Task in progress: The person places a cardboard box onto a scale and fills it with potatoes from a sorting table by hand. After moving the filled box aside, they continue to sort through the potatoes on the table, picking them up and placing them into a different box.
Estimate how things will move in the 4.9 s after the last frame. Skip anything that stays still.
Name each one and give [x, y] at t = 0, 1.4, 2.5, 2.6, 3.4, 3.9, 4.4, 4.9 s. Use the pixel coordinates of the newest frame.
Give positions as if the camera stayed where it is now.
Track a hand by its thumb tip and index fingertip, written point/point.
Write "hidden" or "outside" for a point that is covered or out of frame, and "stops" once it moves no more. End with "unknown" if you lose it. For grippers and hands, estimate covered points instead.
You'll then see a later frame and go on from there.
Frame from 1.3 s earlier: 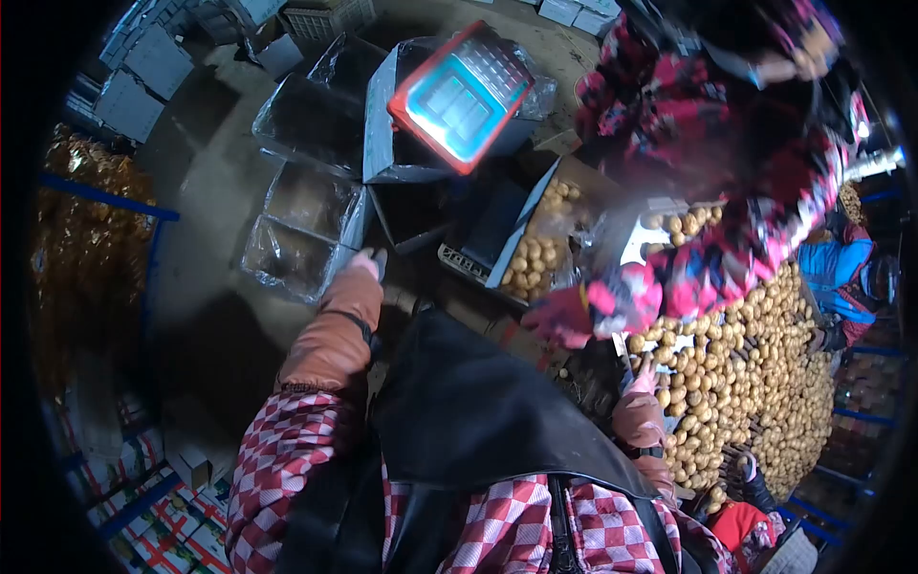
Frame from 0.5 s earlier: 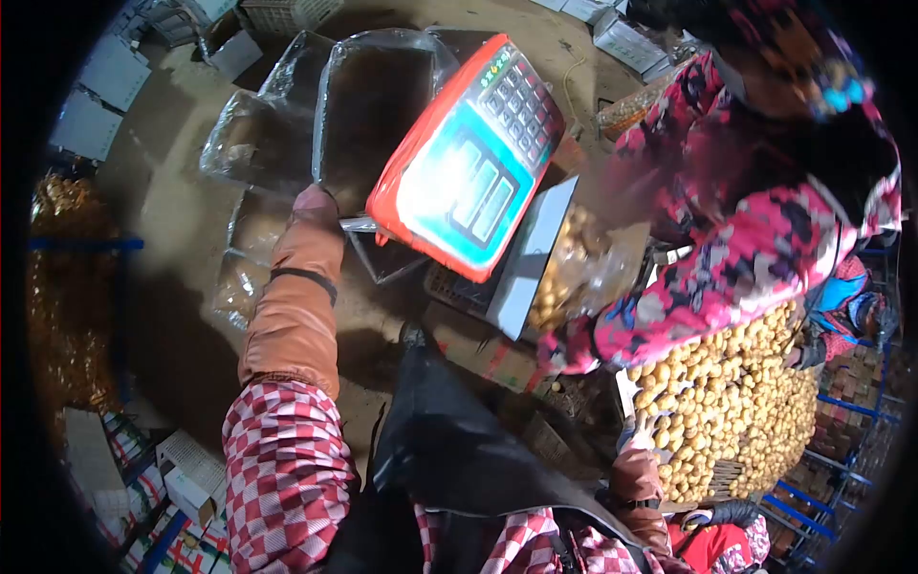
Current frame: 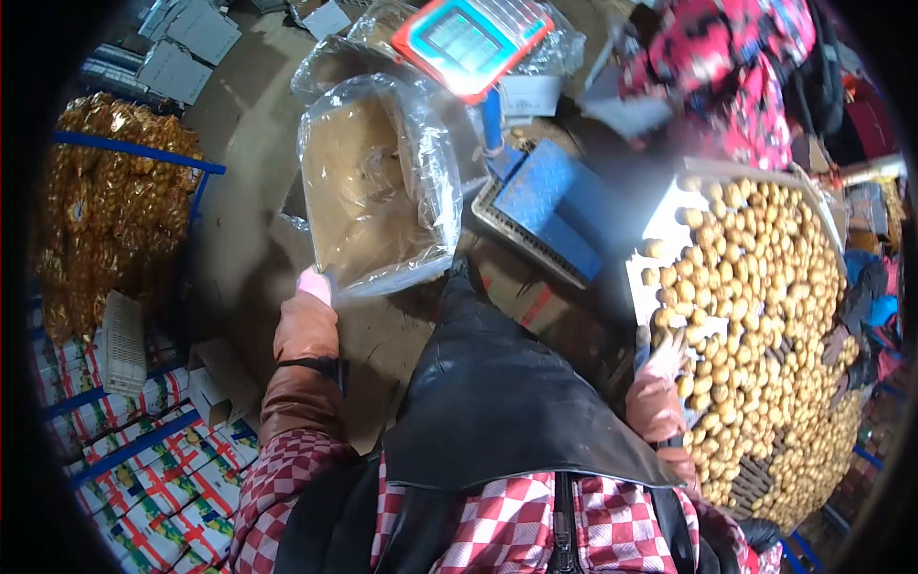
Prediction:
plastic-lined cardboard box: [379, 187] [547, 206] [517, 221] [528, 212] [558, 198] [582, 210] [582, 189] [579, 193]
left hand: [338, 265]/[332, 263] [515, 149]/[513, 155] [444, 222]/[449, 235] [454, 222]/[462, 233] [514, 201]/[504, 184] [551, 198]/[541, 193] [564, 209]/[556, 202] [525, 193]/[521, 189]
right hand: [645, 333]/[670, 330] [589, 269]/[596, 268] [533, 318]/[526, 312] [547, 308]/[539, 303] [570, 335]/[562, 333] [598, 392]/[599, 384] [669, 402]/[665, 390] [665, 355]/[671, 338]

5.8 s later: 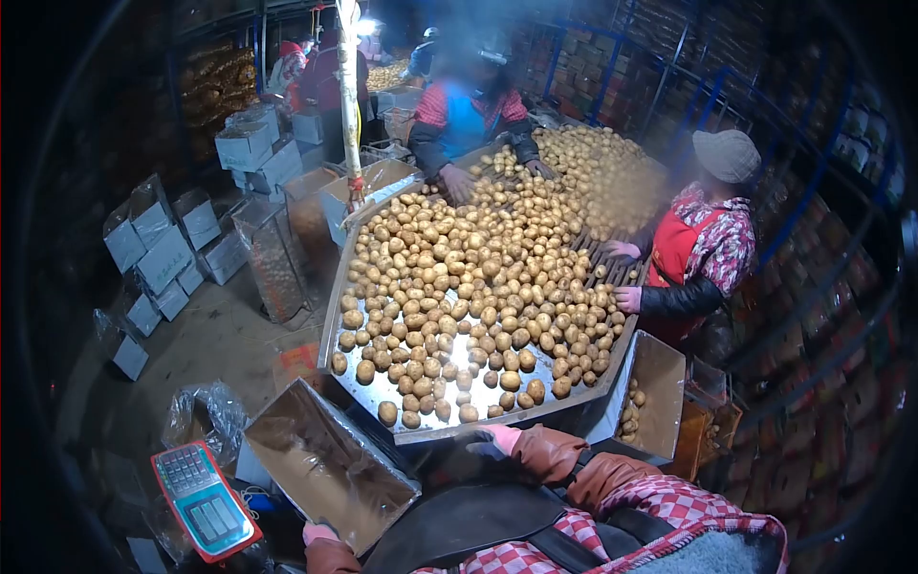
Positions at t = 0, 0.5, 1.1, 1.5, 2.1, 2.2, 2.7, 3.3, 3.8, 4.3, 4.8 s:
plastic-lined cardboard box: [330, 468] [351, 469] [359, 429] [490, 372] [512, 389] [526, 399] [527, 354] [525, 355] [527, 367] [572, 379] [462, 372]
small round brownish potato: hidden hidden hidden [511, 410] [511, 410] [511, 410] hidden hidden [496, 316] [541, 327] [572, 335]
left hand: [328, 522]/[323, 522] [333, 534]/[326, 529] [312, 527]/[295, 518] [401, 430]/[387, 419] [505, 368]/[502, 356] [523, 379]/[520, 380] [516, 427]/[514, 431] [540, 422]/[541, 424] [516, 341]/[508, 306] [558, 365]/[560, 290] [373, 398]/[357, 392]
right hand: [467, 449]/[455, 435] [489, 444]/[476, 435] [504, 400]/[488, 382] [545, 368]/[537, 338] [533, 361]/[525, 363] [538, 362]/[527, 364] [526, 376]/[519, 372] [533, 362]/[523, 365] [543, 346]/[539, 330] [582, 330]/[540, 315] [588, 318]/[554, 324]

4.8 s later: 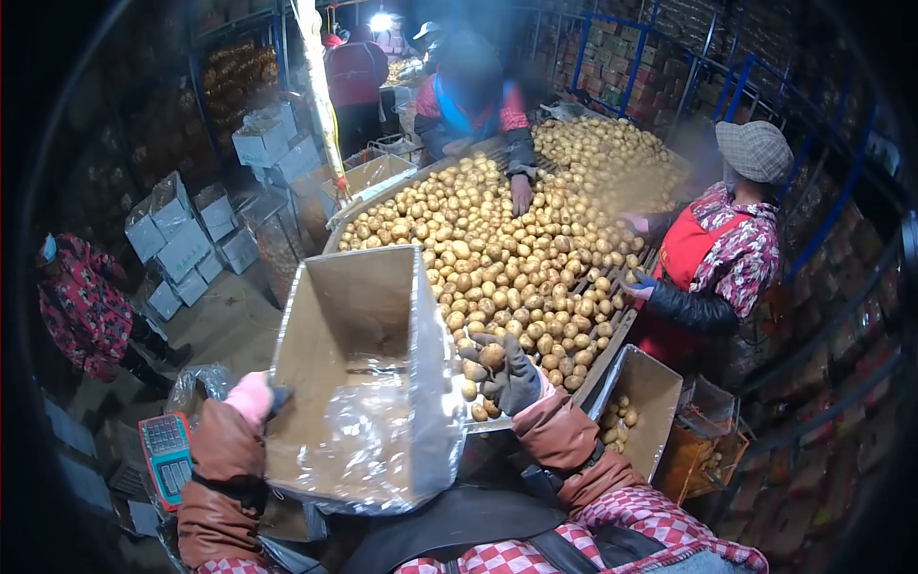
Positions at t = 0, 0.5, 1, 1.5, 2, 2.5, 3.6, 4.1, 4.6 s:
plastic-lined cardboard box: [366, 380] [273, 501] [327, 520] [307, 425] [312, 421] [306, 406] [294, 392] stops
small round brownish potato: [491, 354] [492, 358] [493, 360] [494, 363] [503, 351] [511, 339] hidden hidden hidden
left hand: [294, 393]/[288, 385] [222, 547]/[219, 544] [281, 545]/[279, 543] [312, 461]/[309, 457] [321, 454]/[318, 449] [307, 411]/[294, 411] [372, 397]/[355, 382] [376, 388]/[361, 376] [381, 386]/[367, 370]
right hand: [512, 337]/[479, 339] [470, 346]/[454, 362] [471, 359]/[460, 377] [496, 341]/[488, 352] [457, 347]/[457, 355] [540, 326]/[511, 324] [687, 385]/[691, 377] [521, 356]/[528, 331] [518, 370]/[511, 343]

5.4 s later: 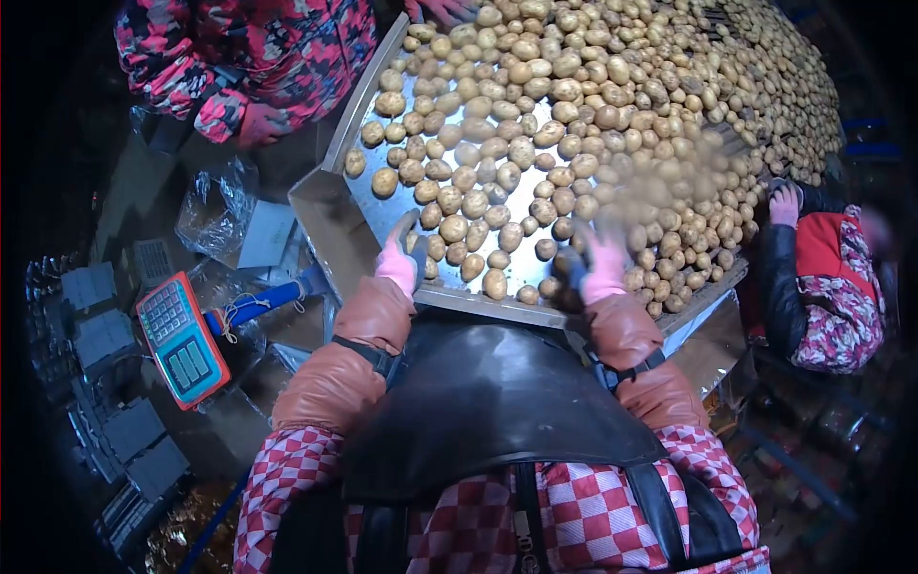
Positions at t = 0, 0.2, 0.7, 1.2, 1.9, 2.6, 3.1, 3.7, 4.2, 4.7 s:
oblong blemished potato: hidden hidden hidden hidden hidden [553, 236] [589, 270] [634, 291] hidden hidden
left hand: [428, 238]/[422, 211] [412, 236]/[409, 216] [470, 227]/[485, 200] [502, 257]/[512, 222] [450, 192]/[450, 167] [541, 212]/[522, 198] [435, 206]/[439, 192] [482, 240]/[489, 202] [498, 255]/[500, 224] [479, 272]/[481, 235]
right hand: [576, 251]/[579, 222] [504, 256]/[494, 223] [547, 258]/[563, 223] [563, 232]/[562, 212] [574, 244]/[570, 231] [595, 235]/[572, 223] [574, 276]/[592, 244] [662, 288]/[634, 269] [674, 344]/[673, 327] [609, 224]/[626, 205]

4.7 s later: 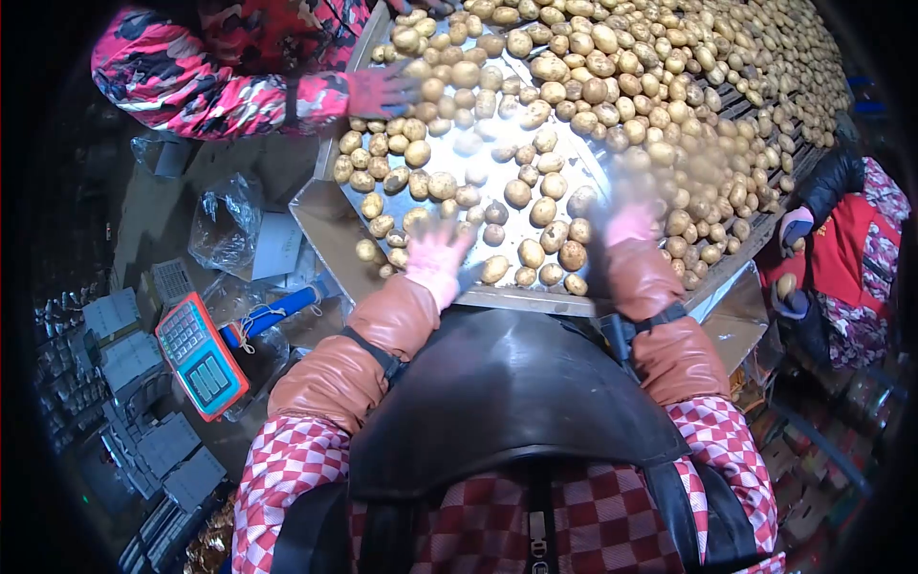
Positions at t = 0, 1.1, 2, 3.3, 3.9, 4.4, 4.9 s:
pale yellow potato: hidden hidden hidden [713, 27] [690, 6] [702, 33] [706, 48]
left hand: [478, 264]/[476, 226] [447, 191]/[451, 164] [462, 173]/[454, 167] [383, 261]/[379, 250] [438, 248]/[427, 222] [436, 244]/[425, 218] [470, 242]/[459, 195]
right hand: [611, 202]/[628, 180] [563, 246]/[572, 215] [534, 196]/[533, 193] [708, 19]/[710, 21] [710, 15]/[700, 11] [698, 31]/[700, 33] [722, 61]/[712, 50]

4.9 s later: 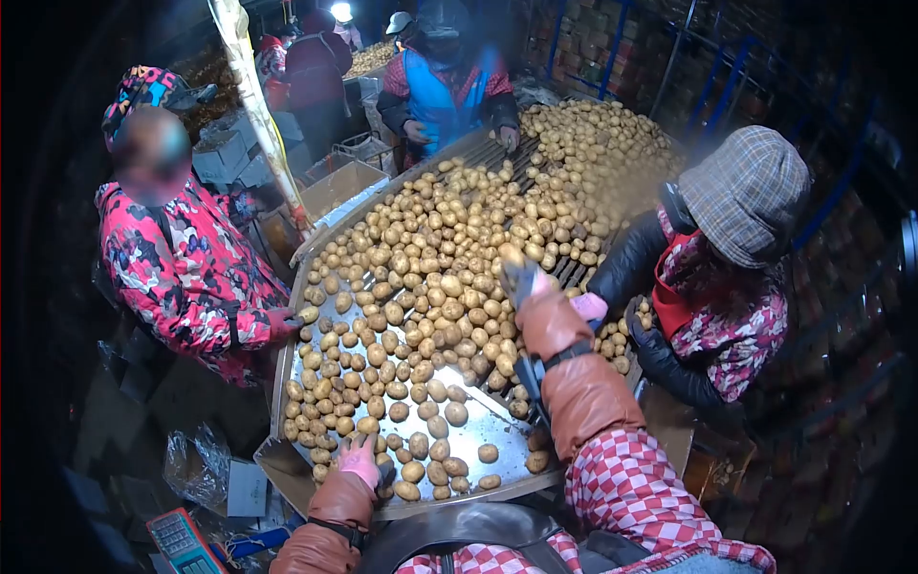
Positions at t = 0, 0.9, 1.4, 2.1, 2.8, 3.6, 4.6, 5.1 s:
pale yellow potato: [511, 257] [490, 203] [484, 151] [484, 168] [450, 288] [450, 320] [493, 197] [481, 234]
left hand: [394, 467]/[377, 435] [401, 484]/[378, 448] [398, 485]/[376, 448] [397, 485]/[375, 445] [419, 301]/[449, 260] [410, 342]/[420, 317] [419, 448]/[419, 424] [390, 404]/[371, 382]
right hand: [524, 260]/[517, 255] [486, 196]/[493, 201] [477, 160]/[486, 157] [478, 167]/[485, 170] [447, 296]/[446, 285] [443, 335]/[451, 317] [498, 205]/[486, 215] [485, 242]/[473, 251]

